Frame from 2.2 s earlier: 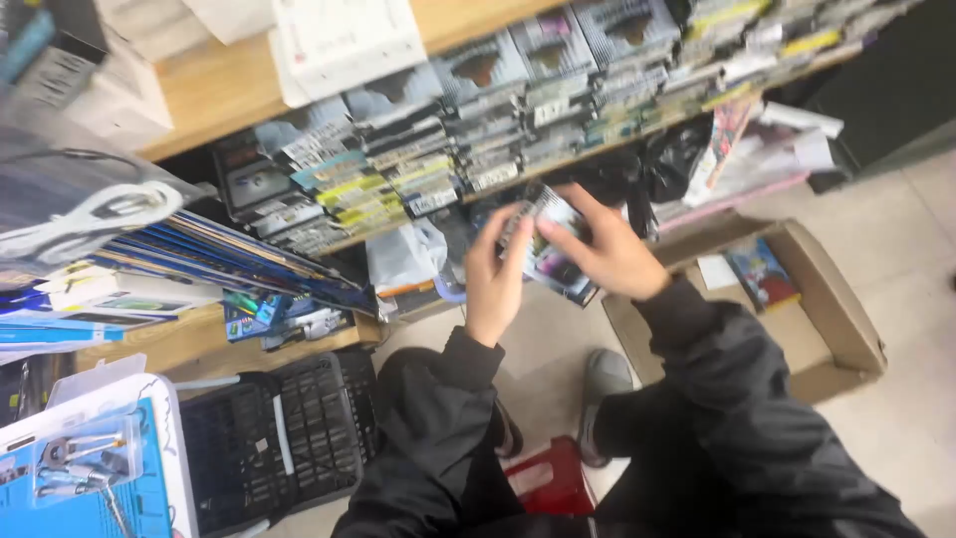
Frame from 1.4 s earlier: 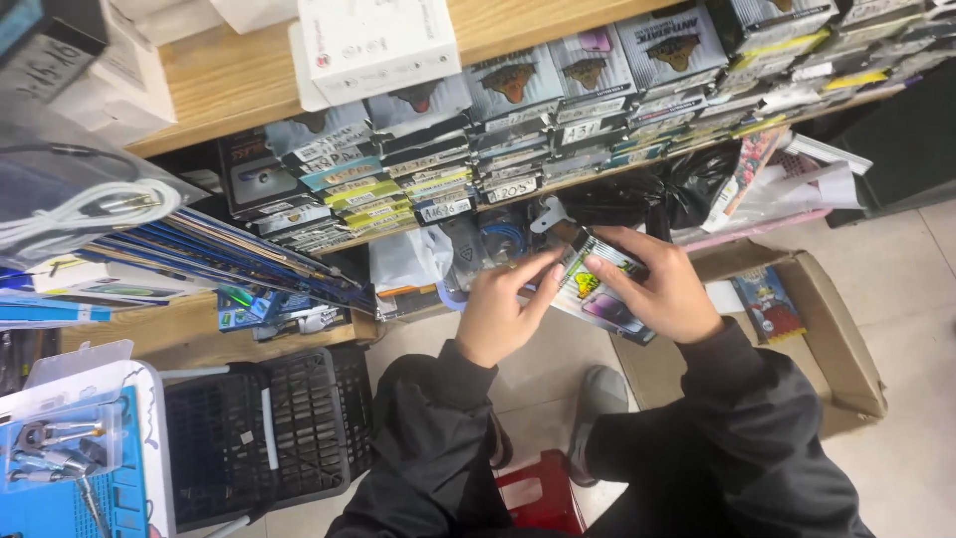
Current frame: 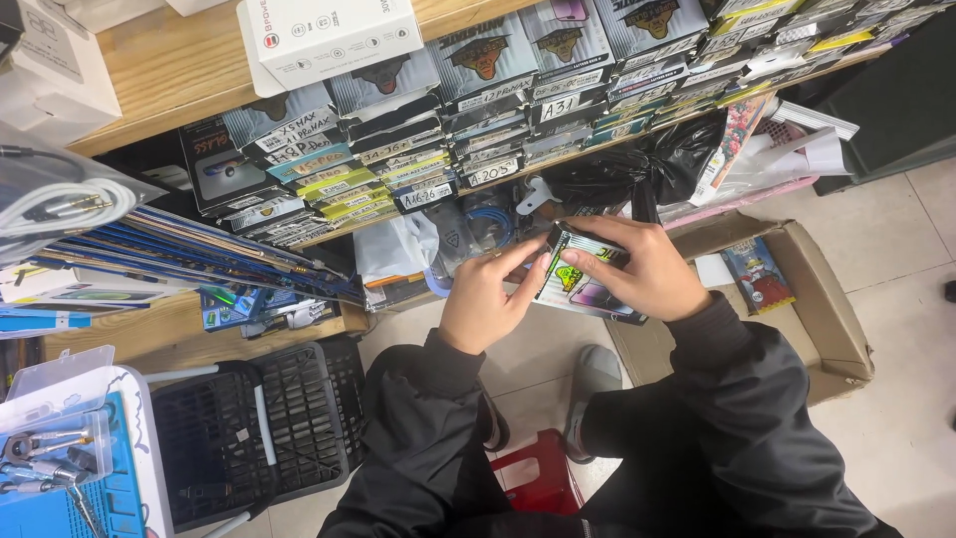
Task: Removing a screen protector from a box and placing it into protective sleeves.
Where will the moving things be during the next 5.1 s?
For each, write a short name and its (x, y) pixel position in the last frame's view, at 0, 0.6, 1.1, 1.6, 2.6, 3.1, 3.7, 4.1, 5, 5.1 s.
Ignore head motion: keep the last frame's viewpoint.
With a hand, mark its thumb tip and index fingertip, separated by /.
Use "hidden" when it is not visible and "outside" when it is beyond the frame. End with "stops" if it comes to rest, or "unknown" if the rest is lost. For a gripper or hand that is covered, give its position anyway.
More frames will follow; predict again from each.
screen protector box: (589, 275) (590, 276) (590, 278) (592, 276) (620, 308) (623, 312) (624, 312) (622, 317) stops
left hand: (544, 263)/(549, 241) (544, 266)/(551, 243) (543, 271)/(549, 248) (546, 268)/(549, 245) (546, 276)/(580, 254) (565, 296)/(586, 287) (565, 299)/(583, 287) (564, 301)/(579, 289) (575, 320)/(555, 278) (574, 331)/(555, 279)
right hand: (568, 254)/(564, 225) (568, 258)/(564, 227) (569, 259)/(563, 229) (570, 256)/(566, 227) (599, 258)/(576, 272) (590, 252)/(593, 292) (584, 258)/(592, 298) (581, 264)/(588, 304) (592, 252)/(593, 293) (584, 262)/(570, 294)

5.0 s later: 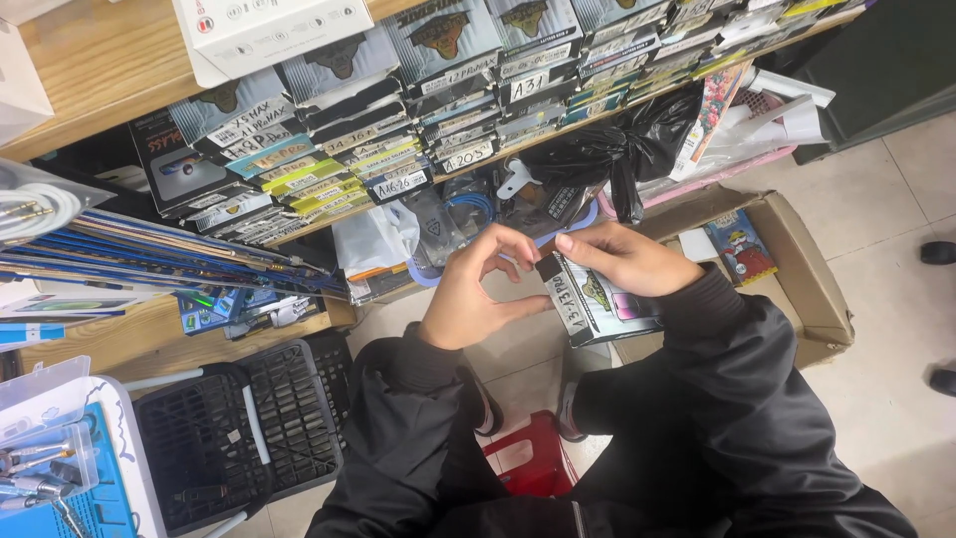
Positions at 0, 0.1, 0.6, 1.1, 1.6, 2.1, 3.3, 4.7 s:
screen protector box: (603, 299) (601, 304) (591, 312) (586, 303) (593, 297) (592, 266) (531, 239) (731, 340)
left hand: (553, 303)/(530, 262) (552, 315)/(530, 263) (536, 281)/(502, 262) (526, 269)/(498, 260) (534, 291)/(518, 259) (508, 247)/(527, 238) (444, 218)/(494, 210) (518, 230)/(507, 220)
right hand: (569, 233)/(573, 275) (561, 244)/(550, 278) (549, 262)/(524, 264) (547, 257)/(530, 258) (547, 248)/(534, 254) (567, 213)/(564, 230) (559, 278)/(549, 201) (740, 351)/(735, 353)

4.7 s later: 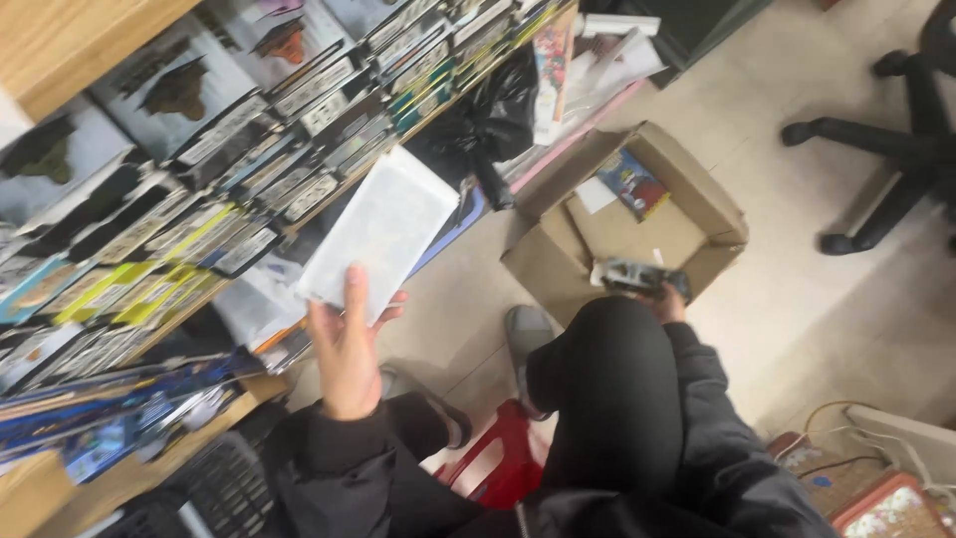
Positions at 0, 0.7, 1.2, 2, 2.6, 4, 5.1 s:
screen protector box: (642, 278) (614, 259) stops
stack of white sleeves: (378, 235) (410, 246) (389, 275) (397, 344) (398, 341) (379, 312) (407, 331)
black and gold screen protector: hidden hidden hidden (383, 281) (391, 273) (496, 138) (504, 161)
single white sleeve: hidden hidden hidden hidden hidden (473, 227) (427, 312)
left hand: (355, 274)/(351, 261) (386, 273)/(385, 266) (313, 283)/(358, 264) (383, 336)/(438, 341) (390, 349)/(420, 357) (371, 302)/(366, 271) (417, 311)/(425, 311)
right hand: (653, 285)/(651, 287) (586, 206)/(572, 210) (398, 230)/(413, 254) (399, 273)/(387, 260) (401, 278)/(397, 255) (514, 142)/(504, 146) (544, 125)/(542, 142)

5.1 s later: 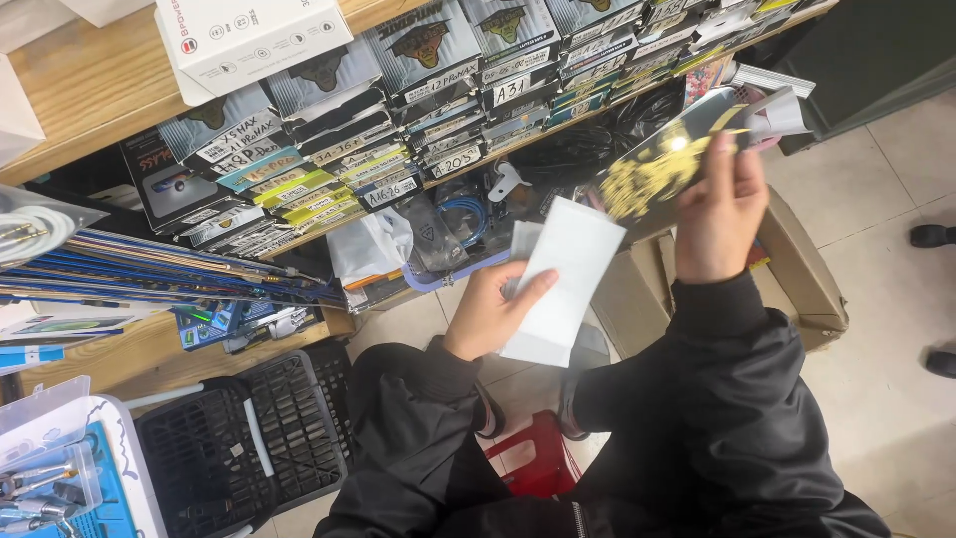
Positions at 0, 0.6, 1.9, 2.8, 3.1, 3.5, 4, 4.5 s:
stack of white sleeves: (541, 291) (548, 294) (517, 271) (532, 281) (530, 278) (524, 273) (536, 286) (539, 282)
black and gold screen protector: (668, 167) (583, 202) (527, 171) (568, 189) (558, 187) (543, 175) (571, 197) (570, 200)
left hand: (560, 275)/(556, 281) (555, 266)/(556, 276) (500, 238)/(512, 242) (524, 252)/(532, 258) (525, 247)/(531, 257) (504, 247)/(514, 254) (536, 255)/(540, 266) (535, 252)/(541, 263)
right hand: (722, 143)/(712, 158) (614, 175)/(606, 181) (545, 256)/(503, 222) (667, 178)/(660, 113) (606, 202)/(569, 154) (548, 249)/(532, 281) (664, 182)/(597, 163) (635, 189)/(594, 139)

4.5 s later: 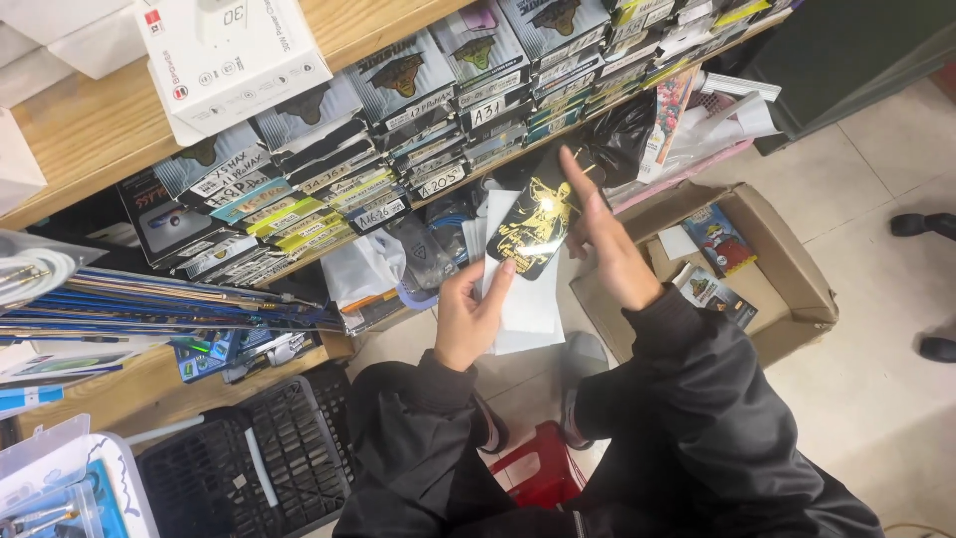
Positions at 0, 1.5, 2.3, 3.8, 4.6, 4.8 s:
stack of white sleeves: (521, 291) (522, 294) (520, 294) (510, 289) (503, 277) (509, 279)
black and gold screen protector: (544, 212) (550, 212) (545, 206) (531, 203) (517, 187) (526, 193)
left hand: (515, 264)/(522, 273) (522, 267)/(525, 281) (509, 267)/(514, 279) (501, 260)/(509, 271) (486, 252)/(496, 256) (496, 253)/(506, 263)
right hand: (602, 197)/(563, 154) (607, 194)/(572, 145) (562, 227)/(499, 231) (620, 192)/(579, 144) (542, 250)/(527, 298) (600, 209)/(513, 237)

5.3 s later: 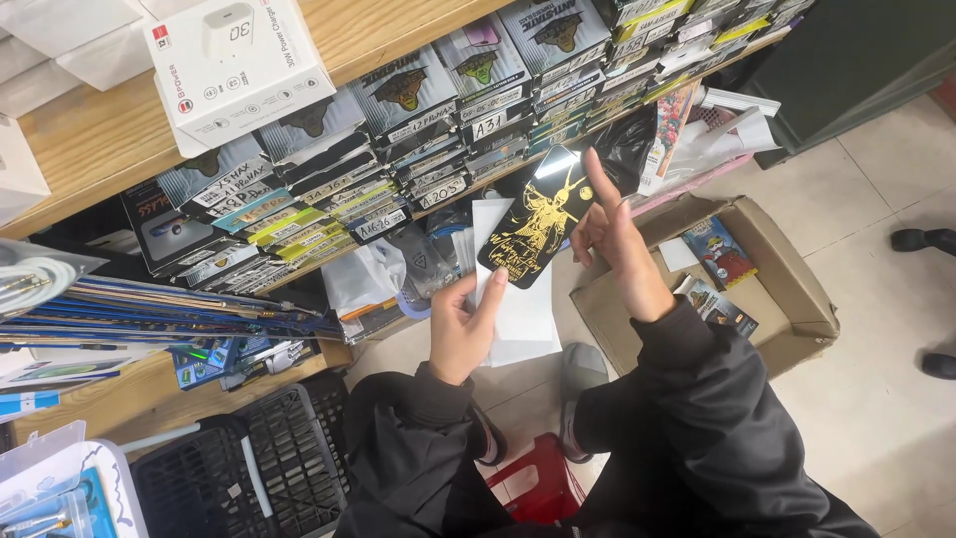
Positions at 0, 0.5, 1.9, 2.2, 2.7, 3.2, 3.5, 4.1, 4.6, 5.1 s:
black and gold screen protector: (538, 217) (521, 205) (538, 212) (548, 219) (548, 229) (537, 217) (540, 218) (535, 218) stops
left hand: (510, 269)/(516, 291) (490, 269)/(500, 279) (495, 276)/(503, 293) (508, 276)/(513, 296) (518, 279)/(520, 299) (492, 276)/(498, 297) (497, 276)/(501, 304) (497, 270)/(504, 295) (485, 273)/(495, 290) (492, 270)/(501, 290)
right hand: (626, 205)/(591, 156) (524, 273)/(482, 245) (528, 273)/(482, 268) (581, 236)/(511, 242) (613, 212)/(593, 158) (513, 291)/(480, 261) (544, 262)/(503, 235) (565, 245)/(551, 188) (562, 250)/(490, 252) (637, 210)/(599, 153)

